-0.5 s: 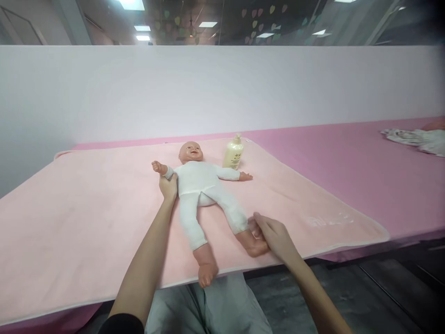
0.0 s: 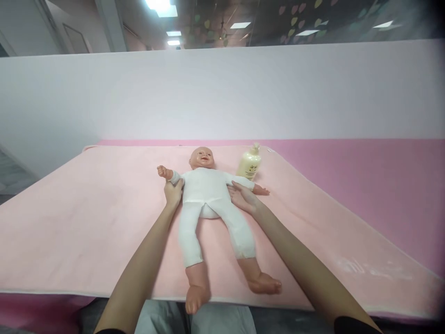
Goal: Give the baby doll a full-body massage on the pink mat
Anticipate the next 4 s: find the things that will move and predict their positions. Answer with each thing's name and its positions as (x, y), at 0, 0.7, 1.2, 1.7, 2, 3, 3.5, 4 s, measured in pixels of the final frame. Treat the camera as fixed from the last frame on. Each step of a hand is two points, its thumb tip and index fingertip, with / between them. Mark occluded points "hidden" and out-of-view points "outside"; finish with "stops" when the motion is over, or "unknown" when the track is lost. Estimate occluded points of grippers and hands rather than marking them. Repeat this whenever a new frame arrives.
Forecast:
left hand: (181, 179)/(177, 178) (159, 176)/(153, 174) (150, 180)/(149, 177) (144, 182)/(148, 178) (149, 180)/(151, 179) (150, 182)/(151, 178) (148, 182)/(152, 179) (142, 180)/(141, 176)
right hand: (230, 183)/(223, 182) (250, 181)/(243, 179) (254, 181)/(256, 183) stops

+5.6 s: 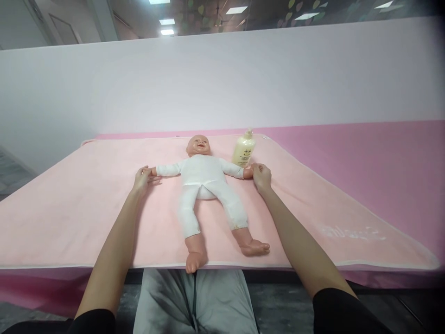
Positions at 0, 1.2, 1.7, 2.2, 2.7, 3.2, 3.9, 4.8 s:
left hand: (152, 169)/(149, 167) (148, 170)/(147, 168) (141, 166)/(148, 168) (147, 168)/(149, 171) (151, 169)/(150, 169) (144, 167)/(152, 171) (151, 172)/(149, 168) (145, 168)/(151, 171)

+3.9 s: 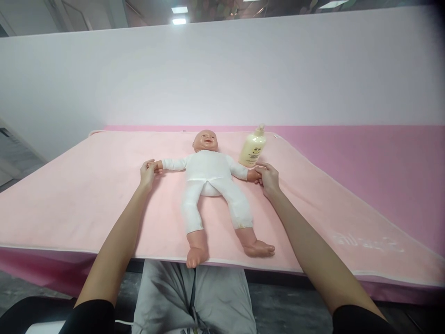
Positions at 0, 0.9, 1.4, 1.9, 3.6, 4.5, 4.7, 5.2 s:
right hand: (256, 168)/(255, 164) (255, 168)/(253, 164) (257, 167)/(253, 165) (255, 168)/(254, 161) (261, 159)/(259, 163) (269, 159)/(262, 163) (270, 159)/(262, 162) (264, 159)/(264, 165)

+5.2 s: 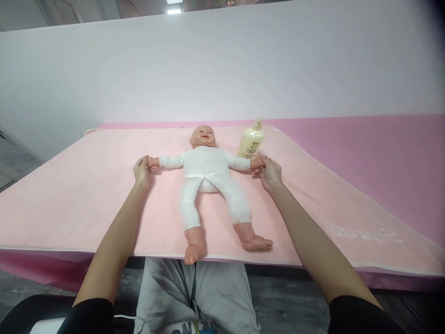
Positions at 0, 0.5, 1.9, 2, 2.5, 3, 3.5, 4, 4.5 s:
right hand: (262, 154)/(262, 160) (257, 159)/(258, 159) (260, 154)/(262, 161) (258, 154)/(261, 161) (254, 157)/(257, 159) (268, 154)/(263, 161) (260, 154)/(258, 162) (252, 157)/(256, 163) (269, 151)/(261, 161)

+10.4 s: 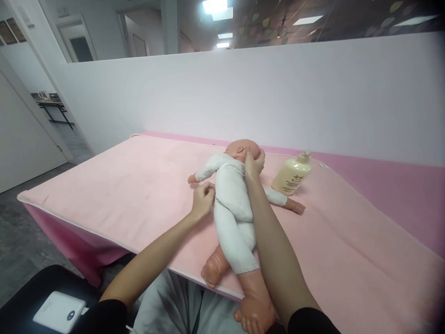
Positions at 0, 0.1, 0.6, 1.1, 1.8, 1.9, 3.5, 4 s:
baby doll in white bodysuit: (232, 199) (232, 200) (228, 200) (225, 195) stops
left hand: (214, 184)/(218, 189) (212, 184)/(216, 186) (218, 198)/(226, 190) (210, 191)/(216, 188) (208, 189)/(214, 193) (210, 190)/(216, 190) (220, 190)/(224, 190) (221, 187)/(221, 187)
right hand: (249, 147)/(260, 148) (247, 151)/(255, 153) (238, 155)/(248, 157) (235, 183)/(239, 174) (232, 207)/(233, 207) (231, 206)/(232, 209) (233, 196)/(232, 198) (234, 191)/(231, 187)

